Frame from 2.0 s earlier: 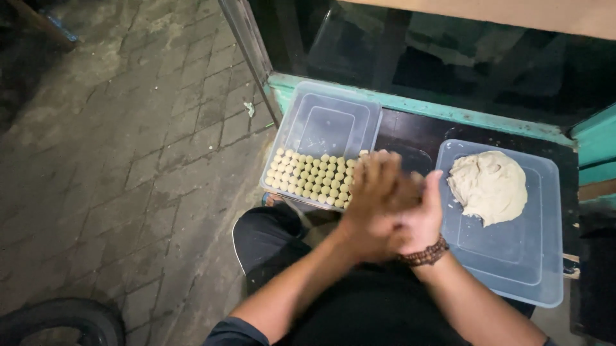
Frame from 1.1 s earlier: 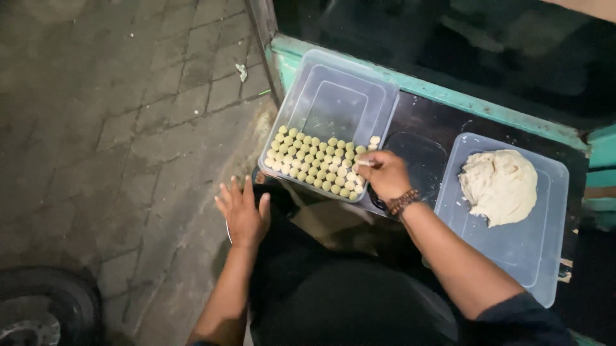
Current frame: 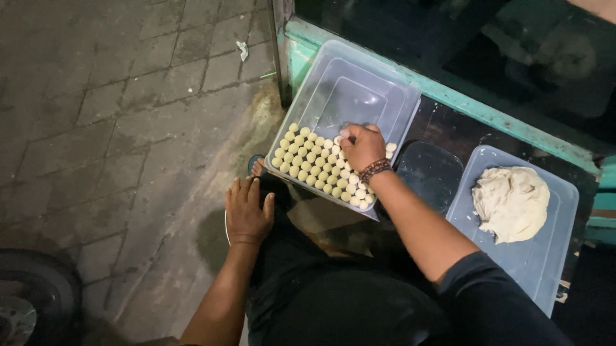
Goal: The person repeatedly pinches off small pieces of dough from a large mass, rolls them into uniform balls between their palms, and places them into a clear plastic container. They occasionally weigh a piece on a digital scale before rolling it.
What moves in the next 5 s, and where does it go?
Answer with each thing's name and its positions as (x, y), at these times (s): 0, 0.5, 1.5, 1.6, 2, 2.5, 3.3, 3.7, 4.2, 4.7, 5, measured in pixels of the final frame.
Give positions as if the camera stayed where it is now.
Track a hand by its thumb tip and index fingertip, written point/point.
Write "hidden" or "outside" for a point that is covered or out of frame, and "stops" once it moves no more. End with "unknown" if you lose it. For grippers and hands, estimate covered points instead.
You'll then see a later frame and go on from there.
left hand: (274, 194)/(257, 180) (266, 196)/(254, 182) (264, 196)/(251, 183) stops
right hand: (341, 142)/(341, 135) (386, 168)/(389, 160) (489, 226)/(496, 218) (487, 220)/(494, 217) (480, 217)/(487, 210) (488, 207)/(489, 215) (476, 217)/(485, 211) (479, 224)/(489, 218) (482, 213)/(492, 214) (483, 224)/(489, 218) (484, 228)/(494, 225)

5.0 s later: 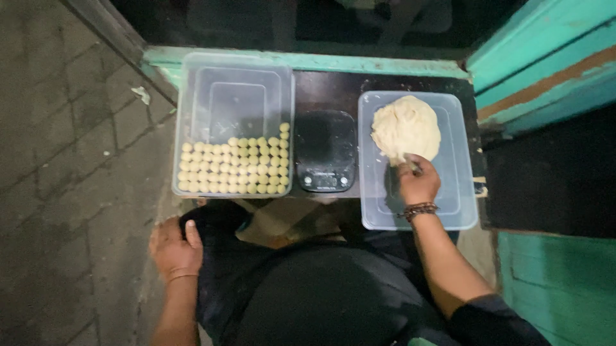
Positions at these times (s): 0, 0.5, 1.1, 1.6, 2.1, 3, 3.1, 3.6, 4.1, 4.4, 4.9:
small dough ball: (408, 161) hidden hidden (358, 124) (321, 145) stops
right hand: (402, 164)/(409, 157) (393, 155)/(404, 159) (421, 130)/(419, 128) (365, 126)/(366, 119) (326, 146)/(327, 142) (326, 146)/(325, 145) (329, 148)/(327, 144) (341, 143)/(340, 138) (338, 146)/(337, 137) (334, 144)/(331, 138) (325, 147)/(324, 145)

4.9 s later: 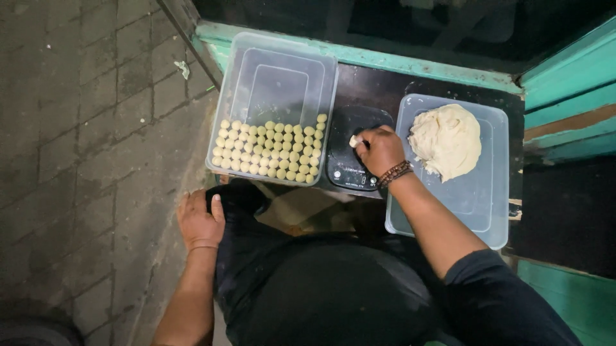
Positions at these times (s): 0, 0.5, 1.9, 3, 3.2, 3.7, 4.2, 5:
small dough ball: (354, 141) (355, 140) (333, 189) (323, 193) (321, 187) hidden hidden hidden
left hand: (217, 193)/(203, 188) (219, 194)/(205, 189) (333, 190)/(336, 180) (324, 184)/(325, 179) (323, 182)/(325, 176) (391, 201)/(399, 174) (383, 211)/(380, 135) (394, 246)/(404, 170)
right hand: (359, 142)/(358, 140) (374, 154)/(360, 142) (345, 194)/(337, 182) (430, 159)/(438, 145) (431, 160)/(433, 146) (422, 123)/(372, 114) (387, 158)/(344, 140) (384, 182)/(336, 144)

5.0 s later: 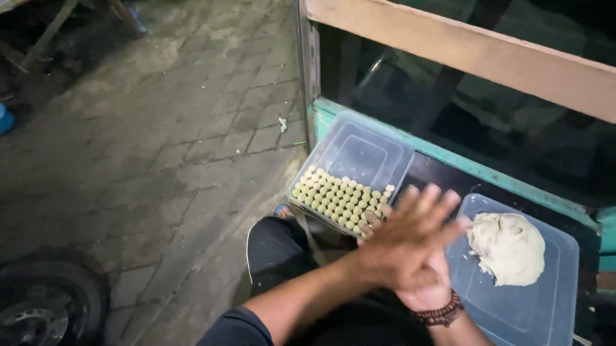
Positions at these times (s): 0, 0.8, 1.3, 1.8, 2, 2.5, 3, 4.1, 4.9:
left hand: (441, 286)/(463, 223) (431, 275)/(449, 209) (445, 300)/(460, 238) (434, 265)/(442, 210) (438, 298)/(466, 237) (428, 267)/(438, 209) (438, 294)/(455, 237) (415, 247)/(421, 202) (328, 205)/(315, 176)
right hand: (443, 232)/(409, 194) (469, 215)/(421, 199) (462, 216)/(415, 191) (444, 222)/(394, 204) (450, 222)/(398, 188) (454, 215)/(402, 188) (450, 206)/(398, 185) (429, 210)/(386, 200) (356, 207)/(359, 198)

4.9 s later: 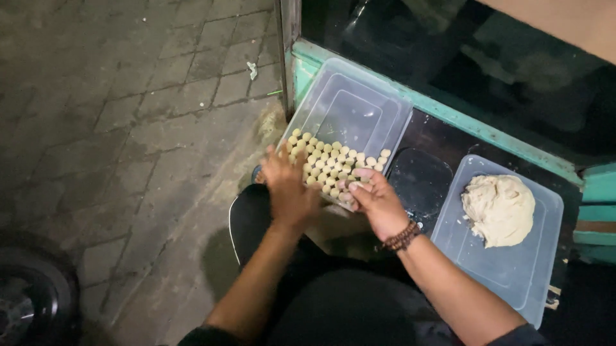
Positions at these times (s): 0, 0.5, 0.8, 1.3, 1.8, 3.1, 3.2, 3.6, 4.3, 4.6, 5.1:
small dough ball: (354, 186) (335, 139) stops
left hand: (319, 183)/(303, 149) (278, 201)/(262, 185) (278, 198)/(262, 183) (276, 198)/(261, 184) (269, 197)/(256, 184) (266, 199)/(255, 188) stops
right hand: (351, 184)/(353, 172) (337, 148)/(335, 134) (334, 146)/(335, 142) (336, 151)/(333, 142) (411, 182)/(414, 174) (472, 222)/(477, 218) (474, 228)/(480, 220) (469, 222)/(478, 216) (494, 231)/(488, 238) (476, 221)/(476, 223) (474, 235)/(503, 231)

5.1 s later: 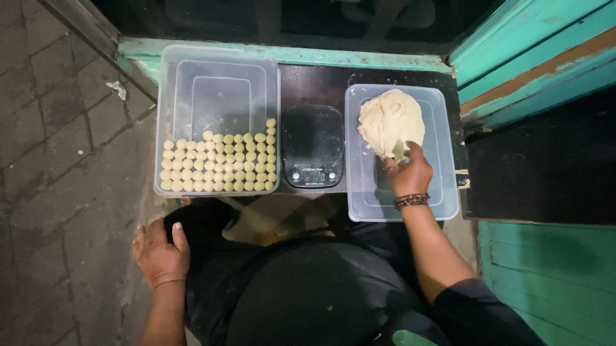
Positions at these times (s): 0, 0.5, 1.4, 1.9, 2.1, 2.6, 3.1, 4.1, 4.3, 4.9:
small piece of dough: hidden hidden (402, 119) (313, 144) stops
right hand: (384, 159)/(405, 144) (378, 153)/(382, 150) (396, 125)/(401, 118) (315, 146)/(319, 137) (314, 144)/(313, 141) (315, 147)/(312, 143) (376, 146)/(384, 140) (387, 143)/(388, 139) (349, 141)/(346, 139) (310, 146)/(310, 142)

